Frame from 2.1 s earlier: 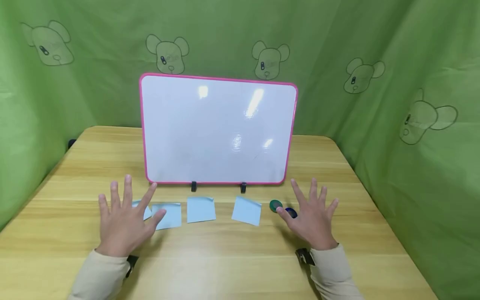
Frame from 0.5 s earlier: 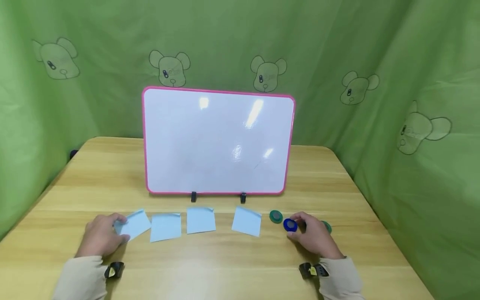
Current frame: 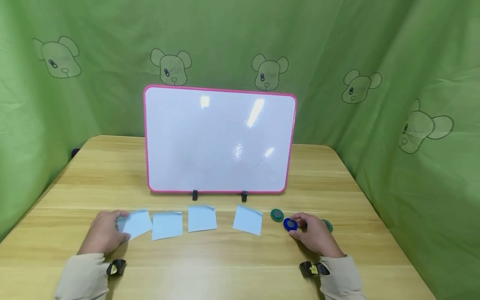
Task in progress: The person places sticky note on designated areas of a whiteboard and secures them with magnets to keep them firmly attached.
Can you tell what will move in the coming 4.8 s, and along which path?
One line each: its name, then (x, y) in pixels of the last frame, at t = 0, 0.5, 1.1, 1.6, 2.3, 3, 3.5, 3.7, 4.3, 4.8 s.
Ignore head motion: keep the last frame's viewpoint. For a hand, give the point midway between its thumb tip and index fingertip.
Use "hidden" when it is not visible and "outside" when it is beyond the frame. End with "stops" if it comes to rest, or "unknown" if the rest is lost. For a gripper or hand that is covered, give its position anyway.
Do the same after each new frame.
light blue sticky note: (135, 224) (135, 224) (134, 224) (137, 213) (143, 202) (149, 192) (153, 184) (155, 181) (158, 176) (161, 171)
round blue magnet: (290, 225) (292, 227) (293, 226) (291, 222) (293, 214) (288, 197) (283, 186) (280, 182) (271, 173) (264, 164)
left hand: (142, 224) (144, 223) (145, 222) (146, 211) (152, 200) (154, 190) (159, 181) (161, 179) (164, 173) (167, 167)
right hand: (301, 224) (304, 226) (301, 224) (298, 221) (303, 211) (302, 194) (298, 185) (295, 182) (286, 172) (279, 163)

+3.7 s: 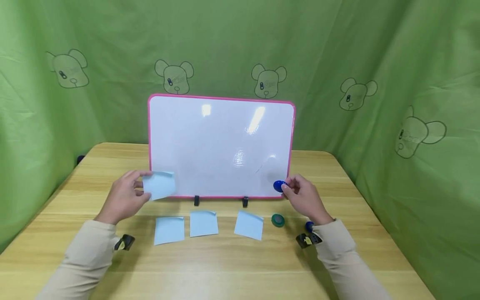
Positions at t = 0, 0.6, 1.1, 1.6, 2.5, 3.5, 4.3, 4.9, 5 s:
light blue sticky note: (159, 185) (162, 180) (165, 175) (167, 169) (168, 157) (176, 147) (176, 142) (177, 138) (176, 137)
round blue magnet: (280, 186) (271, 177) (264, 168) (259, 159) (246, 150) (232, 141) (224, 137) (217, 133) (215, 133)
left hand: (164, 183) (166, 178) (169, 172) (172, 167) (172, 155) (180, 145) (182, 140) (181, 136) (182, 136)
right hand: (295, 186) (286, 176) (279, 168) (274, 159) (262, 150) (247, 138) (239, 136) (231, 134) (230, 133)

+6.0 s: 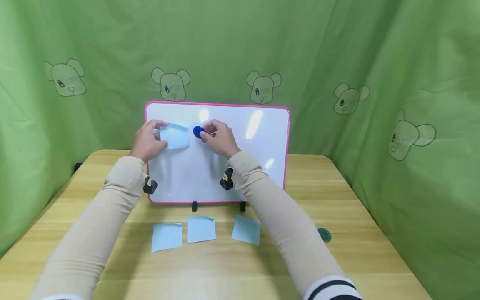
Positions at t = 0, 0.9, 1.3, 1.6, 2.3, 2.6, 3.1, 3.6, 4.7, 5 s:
round blue magnet: (199, 132) (187, 130) (180, 129) (177, 127) (179, 121) stops
left hand: (178, 135) (178, 133) (179, 131) (178, 131) (179, 131) (179, 131) (179, 131) (178, 131) (177, 139) (177, 145)
right hand: (214, 133) (204, 132) (198, 131) (195, 131) (196, 123) (196, 122) (197, 123) (197, 124) (216, 138) (228, 143)

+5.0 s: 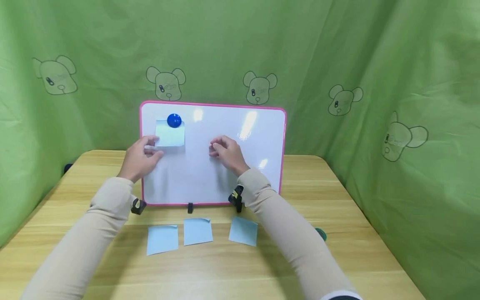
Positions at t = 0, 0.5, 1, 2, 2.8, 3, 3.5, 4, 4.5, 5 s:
light blue sticky note: (163, 239) (163, 239) (163, 239) (163, 239) (164, 238) (164, 238) (164, 238) (165, 236) (165, 230) (166, 221)
left hand: (173, 145) (175, 158) (171, 175) (177, 221) (175, 236) (176, 236) (176, 235) (171, 230) (172, 224) (174, 216)
right hand: (224, 144) (244, 154) (267, 169) (282, 212) (281, 220) (281, 221) (284, 223) (286, 218) stops

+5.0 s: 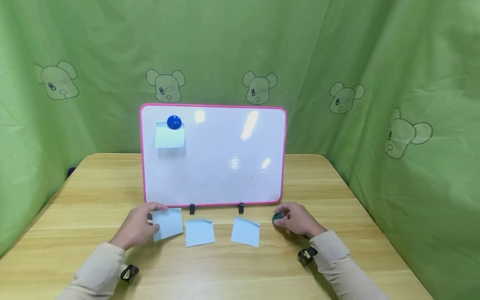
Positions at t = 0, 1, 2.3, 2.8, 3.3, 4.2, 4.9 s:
light blue sticky note: (167, 223) (176, 211) (185, 197) (189, 190) (193, 186) (202, 179) (208, 173)
round green magnet: (278, 218) (272, 203) (265, 187) (261, 180) (257, 176) (252, 168) (250, 163)
left hand: (175, 218) (181, 207) (191, 192) (197, 186) (200, 182) (208, 175) (214, 169)
right hand: (286, 217) (284, 202) (279, 185) (276, 179) (272, 175) (267, 167) (264, 161)

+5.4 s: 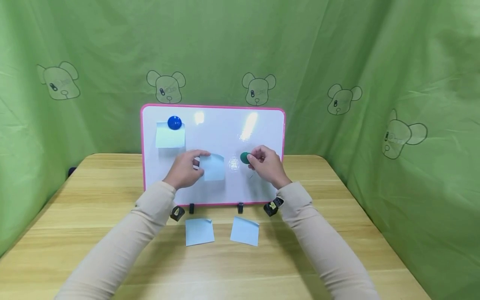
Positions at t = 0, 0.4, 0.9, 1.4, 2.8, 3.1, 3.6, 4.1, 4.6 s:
light blue sticky note: (212, 167) (215, 163) (218, 158) (219, 153) (220, 138) stops
round green magnet: (246, 157) (243, 155) (238, 151) (231, 148) (224, 133) (225, 129) (225, 126) stops
left hand: (219, 162) (220, 158) (225, 155) (226, 152) (227, 137) stops
right hand: (261, 157) (258, 154) (253, 150) (246, 147) (241, 132) (241, 128) (241, 124) stops

